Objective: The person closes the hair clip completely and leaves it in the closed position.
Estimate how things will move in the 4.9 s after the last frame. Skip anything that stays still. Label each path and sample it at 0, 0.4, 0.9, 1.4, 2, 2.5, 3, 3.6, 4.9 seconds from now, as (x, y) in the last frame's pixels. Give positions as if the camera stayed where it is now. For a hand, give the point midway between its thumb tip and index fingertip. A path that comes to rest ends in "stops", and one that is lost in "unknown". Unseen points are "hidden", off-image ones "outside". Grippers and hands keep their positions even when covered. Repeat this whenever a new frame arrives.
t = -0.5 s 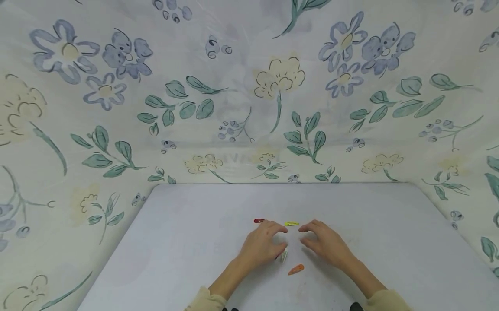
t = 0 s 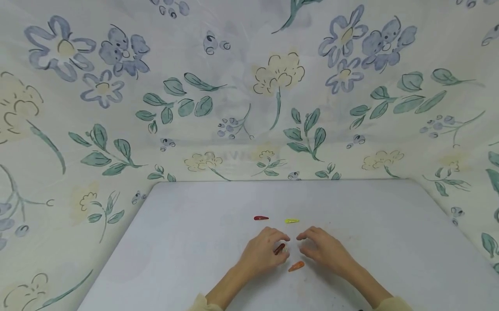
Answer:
orange hair clip: (296, 266) (296, 266) (296, 265) (296, 266) (296, 265) (296, 263) (295, 260) (292, 256) (284, 243)
left hand: (275, 245) (278, 255) (280, 262) (279, 263) (278, 263) (280, 261) (279, 257) (276, 254) (267, 243)
right hand: (286, 244) (290, 254) (287, 261) (287, 264) (285, 264) (286, 264) (285, 262) (285, 257) (276, 243)

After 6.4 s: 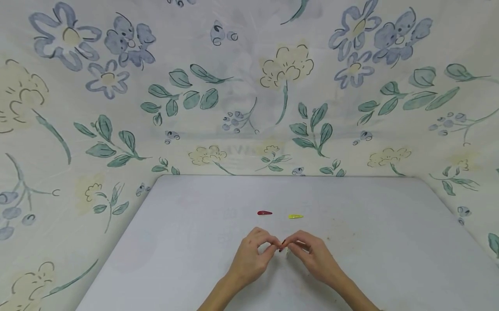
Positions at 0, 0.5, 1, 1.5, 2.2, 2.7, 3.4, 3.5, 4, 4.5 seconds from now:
orange hair clip: (283, 245) (284, 247) (285, 247) (285, 246) (285, 245) (283, 245) (278, 241) (278, 239) (274, 231) (271, 223)
left hand: (266, 245) (267, 244) (268, 245) (268, 244) (267, 243) (265, 243) (260, 239) (260, 238) (256, 230) (254, 223)
right hand: (272, 243) (273, 244) (275, 245) (274, 245) (273, 246) (271, 246) (267, 242) (267, 240) (265, 232) (262, 225)

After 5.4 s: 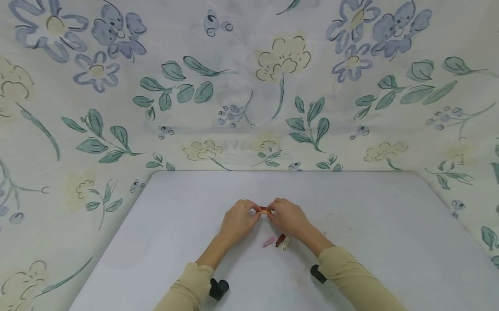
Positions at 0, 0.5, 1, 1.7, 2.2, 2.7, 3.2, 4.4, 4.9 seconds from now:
left hand: (247, 212) (245, 214) (245, 214) (243, 215) (243, 215) (243, 215) (244, 215) (247, 216) (254, 222)
right hand: (255, 214) (254, 215) (253, 214) (254, 215) (254, 215) (253, 214) (253, 215) (261, 217) (271, 226)

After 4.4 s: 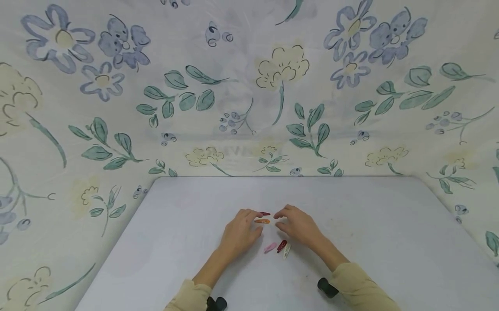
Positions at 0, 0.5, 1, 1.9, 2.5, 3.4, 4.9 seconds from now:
left hand: (248, 221) (256, 227) (266, 237) (270, 251) (269, 251) (268, 249) (264, 240)
right hand: (263, 222) (272, 231) (278, 240) (279, 248) (279, 250) (279, 248) (277, 241)

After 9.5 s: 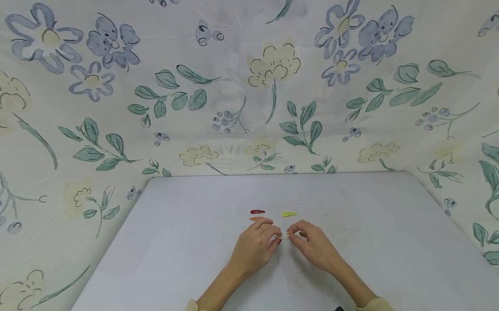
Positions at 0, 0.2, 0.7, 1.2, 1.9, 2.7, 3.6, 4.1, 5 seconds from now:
cream white hair clip: (285, 237) (285, 236) (286, 234) (285, 233) (287, 228) (288, 219) (290, 214) (289, 218) (289, 219)
left hand: (266, 237) (266, 236) (267, 234) (267, 232) (269, 227) (272, 217) (273, 213) (273, 216) (272, 219)
right hand: (275, 233) (276, 233) (277, 233) (276, 233) (278, 229) (279, 219) (280, 214) (279, 218) (279, 220)

